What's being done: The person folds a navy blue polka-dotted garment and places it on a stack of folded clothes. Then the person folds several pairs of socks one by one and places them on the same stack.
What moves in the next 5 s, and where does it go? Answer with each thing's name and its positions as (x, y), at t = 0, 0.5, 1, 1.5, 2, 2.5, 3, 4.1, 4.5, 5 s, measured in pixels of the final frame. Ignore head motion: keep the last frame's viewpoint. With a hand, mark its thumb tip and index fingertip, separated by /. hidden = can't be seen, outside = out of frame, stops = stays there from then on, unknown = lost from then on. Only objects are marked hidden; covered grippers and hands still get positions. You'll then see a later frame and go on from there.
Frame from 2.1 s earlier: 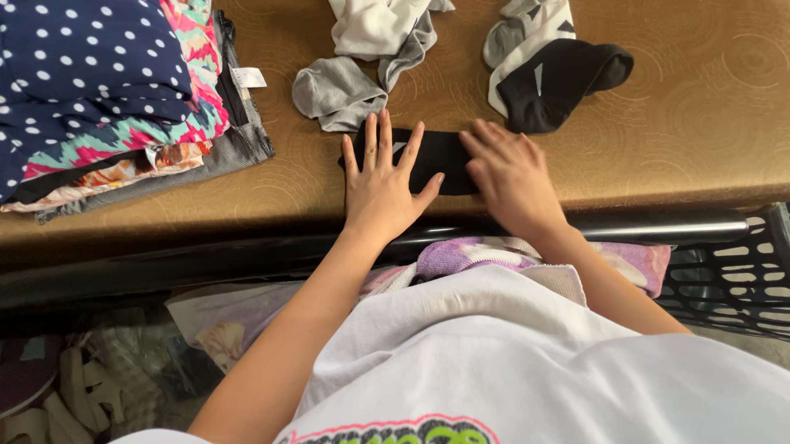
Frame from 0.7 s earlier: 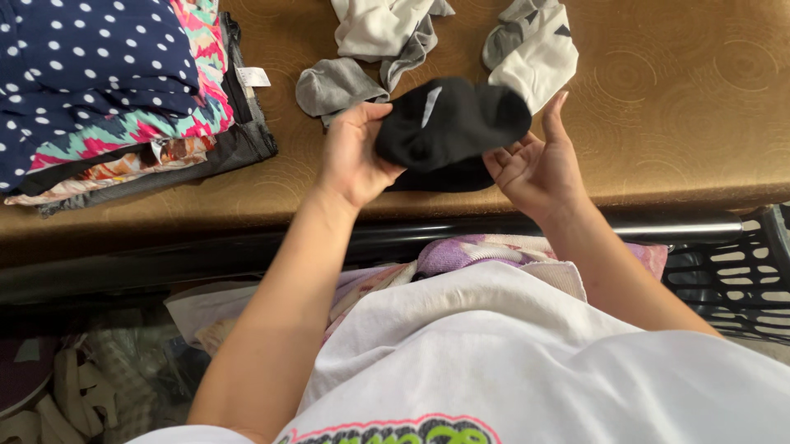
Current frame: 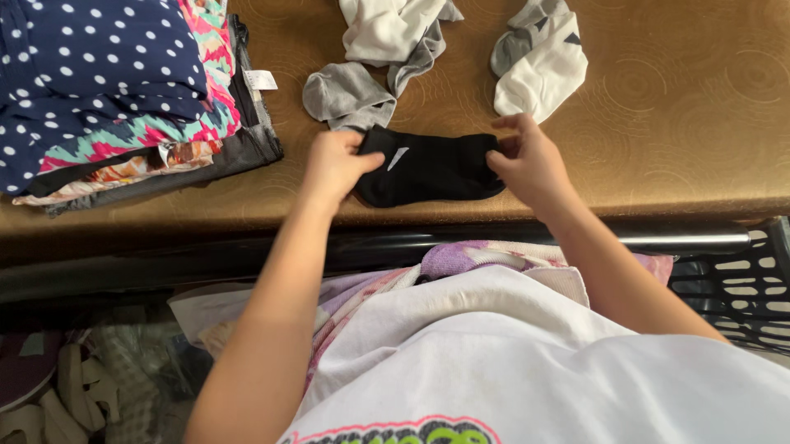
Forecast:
black ankle sock: (432, 179) (442, 174) (443, 166) (449, 157) (449, 147) (446, 147) (430, 144) (443, 149) (453, 147) (409, 147)
black ankle sock: (430, 165) (443, 161) (442, 159) (449, 153) (449, 143) (446, 143) (429, 141) (441, 145) (449, 143) (409, 142)
left hand: (385, 153)/(382, 145) (385, 144)/(375, 142) (381, 136)/(367, 129) (399, 125)/(381, 123) (397, 142)/(374, 116) (389, 150)/(379, 147) (408, 142)/(398, 141) (437, 146)/(424, 145) (437, 143)/(425, 135) (395, 124)/(395, 154)
right hand: (488, 155)/(496, 123) (506, 152)/(514, 130) (505, 135)/(508, 137) (502, 151)/(517, 135) (533, 116)/(526, 123) (503, 139)/(523, 119) (452, 146)/(470, 94) (471, 164)/(466, 147) (476, 152)/(483, 130) (407, 155)/(430, 105)

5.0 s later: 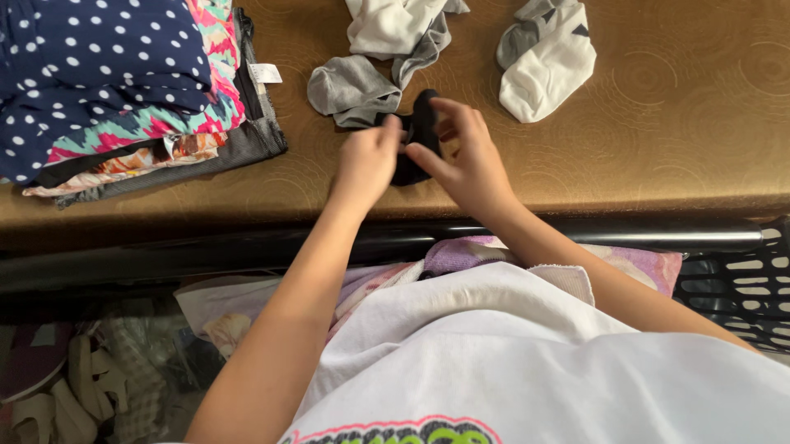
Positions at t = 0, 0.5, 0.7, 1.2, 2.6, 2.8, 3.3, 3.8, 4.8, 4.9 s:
black ankle sock: (415, 142) (396, 141) (408, 145) (436, 112) (429, 141) (425, 155) (459, 127) (461, 130) (447, 126) (444, 132)
black ankle sock: (415, 139) (396, 137) (407, 141) (436, 110) (429, 141) (425, 155) (459, 127) (461, 130) (447, 126) (444, 132)
left hand: (401, 121)/(401, 151) (391, 144)/(376, 135) (404, 140)/(388, 124) (428, 114)/(427, 105) (429, 101)/(415, 98) (419, 96)/(418, 112) (420, 128)/(433, 118) (419, 129)/(432, 130) (416, 117)/(433, 127) (403, 104)/(433, 121)
right hand: (413, 152)/(436, 102) (411, 166)/(396, 144) (424, 149)/(421, 135) (447, 115)/(447, 115) (447, 129)/(437, 114) (444, 142)/(422, 125) (479, 114)/(474, 101) (485, 125)/(477, 112) (476, 113)/(460, 119) (480, 121)/(463, 124)

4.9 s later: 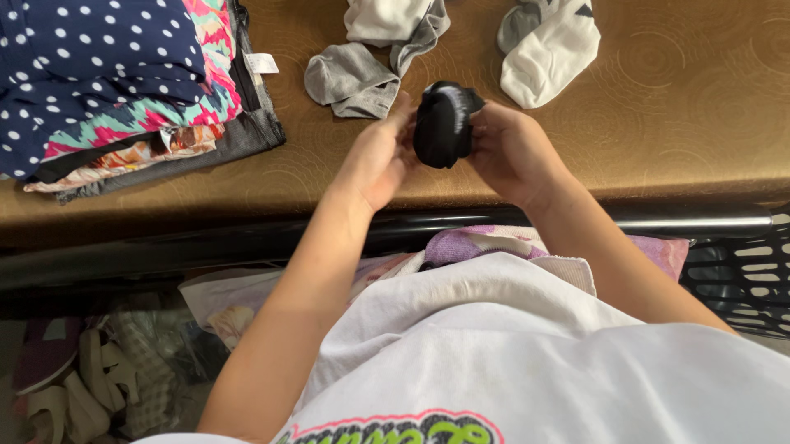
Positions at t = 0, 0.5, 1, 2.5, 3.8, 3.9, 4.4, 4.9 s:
black ankle sock: (444, 125) (452, 153) (462, 169) (436, 137) (318, 124) stops
black ankle sock: (444, 125) (452, 153) (462, 169) (436, 137) (318, 124) stops
white sock with black logo: (551, 54) (551, 54) (551, 54) (551, 54) (501, 103) (514, 108) (527, 121) (486, 148)
white sock with black logo: hidden hidden hidden hidden hidden (473, 50) (470, 115) (398, 85)
grey ankle sock: (421, 37) (421, 37) (421, 37) (421, 37) (421, 37) (446, 29) (446, 60) (431, 31)
left hand: (403, 97)/(434, 114) (423, 114)/(446, 116) (438, 158)/(439, 155) (431, 119)/(422, 118) (444, 67)/(445, 63) (478, 91)/(481, 83) (488, 157)/(479, 143) (458, 167)/(465, 102)
right hand: (481, 113)/(464, 116) (462, 119)/(459, 115) (457, 124)/(457, 121) (443, 126)/(439, 121) (509, 122)/(506, 103) (533, 111)/(516, 101) (537, 110)/(542, 104) (482, 146)/(473, 143)

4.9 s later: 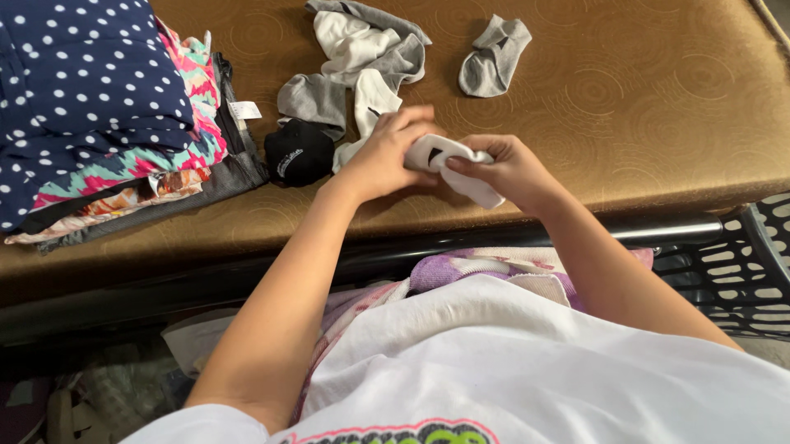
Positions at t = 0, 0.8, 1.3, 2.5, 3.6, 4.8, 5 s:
white sock with black logo: (454, 168) (450, 180) (450, 180) (450, 180) (450, 180) (442, 166) (435, 164)
white sock with black logo: (370, 111) (374, 104) (420, 141) (439, 109) (451, 171) (442, 161) (434, 159)
left hand: (432, 185)/(435, 124) (379, 142)/(359, 122) (401, 101)/(403, 110) (371, 100)/(352, 74) (390, 165)/(378, 165) (462, 198)/(473, 177) (457, 201)/(460, 193)
right hand: (452, 165)/(444, 162) (483, 152)/(481, 145) (458, 125)/(449, 125) (514, 81)/(504, 79) (506, 149)/(507, 162) (486, 153)/(501, 140) (460, 175)/(469, 154)

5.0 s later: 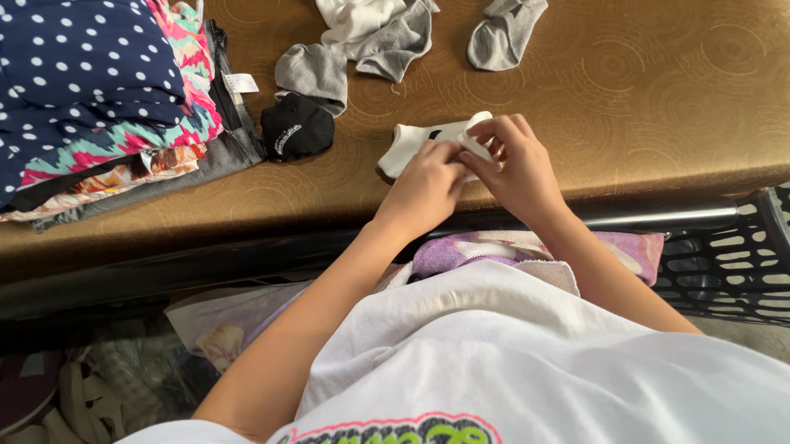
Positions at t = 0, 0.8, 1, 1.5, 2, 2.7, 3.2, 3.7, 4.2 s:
white sock with black logo: (438, 143) (449, 144) (447, 140) (411, 145) (430, 146) (426, 145) (423, 148) (405, 137) (411, 123)
white sock with black logo: (438, 139) (451, 142) (449, 137) (414, 145) (433, 146) (429, 145) (426, 149) (410, 138) (416, 123)
left hand: (461, 184)/(464, 176) (461, 180)/(463, 159) (452, 174)/(449, 165) (394, 155)/(377, 137) (394, 151)/(375, 149) (393, 150)/(378, 150) (395, 154)/(381, 154) (406, 151)/(396, 141) (411, 125)/(408, 137)
right hand: (465, 156)/(475, 134) (483, 144)/(504, 126) (457, 151)/(481, 110) (412, 174)/(415, 122) (494, 136)/(504, 99) (460, 136)/(459, 116) (451, 147)/(459, 125) (425, 150)/(427, 102) (416, 141)/(416, 104)

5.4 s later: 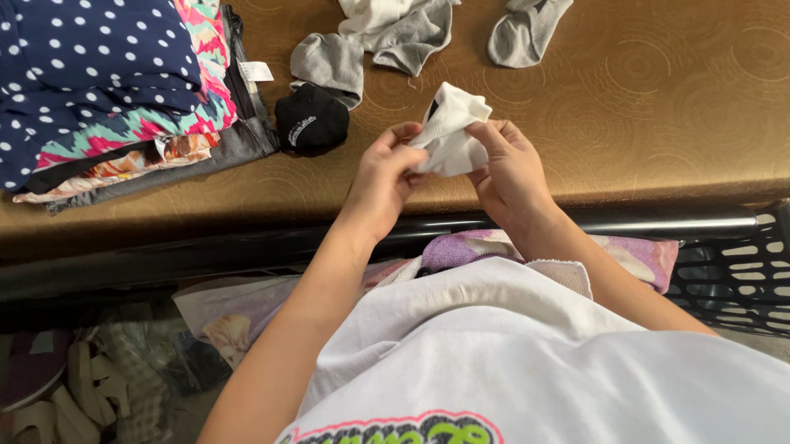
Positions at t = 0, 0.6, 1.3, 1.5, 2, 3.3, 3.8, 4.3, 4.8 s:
white sock with black logo: (451, 130) (432, 167) (442, 134) (454, 143) (441, 137) (383, 152) stops
white sock with black logo: (451, 130) (432, 167) (442, 134) (454, 143) (441, 137) (383, 152) stops
white ankle sock: (377, 12) (377, 12) (377, 12) (377, 12) (377, 12) (377, 12) outside (490, 124) (444, 131)
white sock with black logo: hidden hidden hidden hidden hidden hidden (446, 9) (504, 136) (537, 138)
grey ankle sock: (415, 39) (415, 39) (415, 39) (415, 39) (415, 39) (415, 39) (447, 64) (460, 85) (460, 85)
left hand: (416, 148)/(418, 131) (412, 132)/(428, 143) (404, 112)/(426, 119) (415, 119)/(438, 125) (430, 123)/(439, 128) (381, 56)/(379, 31) (434, 42)/(438, 29) (469, 123)/(463, 112) (410, 144)/(421, 112)
right hand: (478, 124)/(481, 125) (445, 151)/(424, 152) (471, 148)/(455, 124) (473, 151)/(460, 132) (466, 128)/(450, 128) (464, 136)/(454, 136) (474, 124)/(463, 121) (528, 93)/(517, 103) (569, 113)/(577, 104)

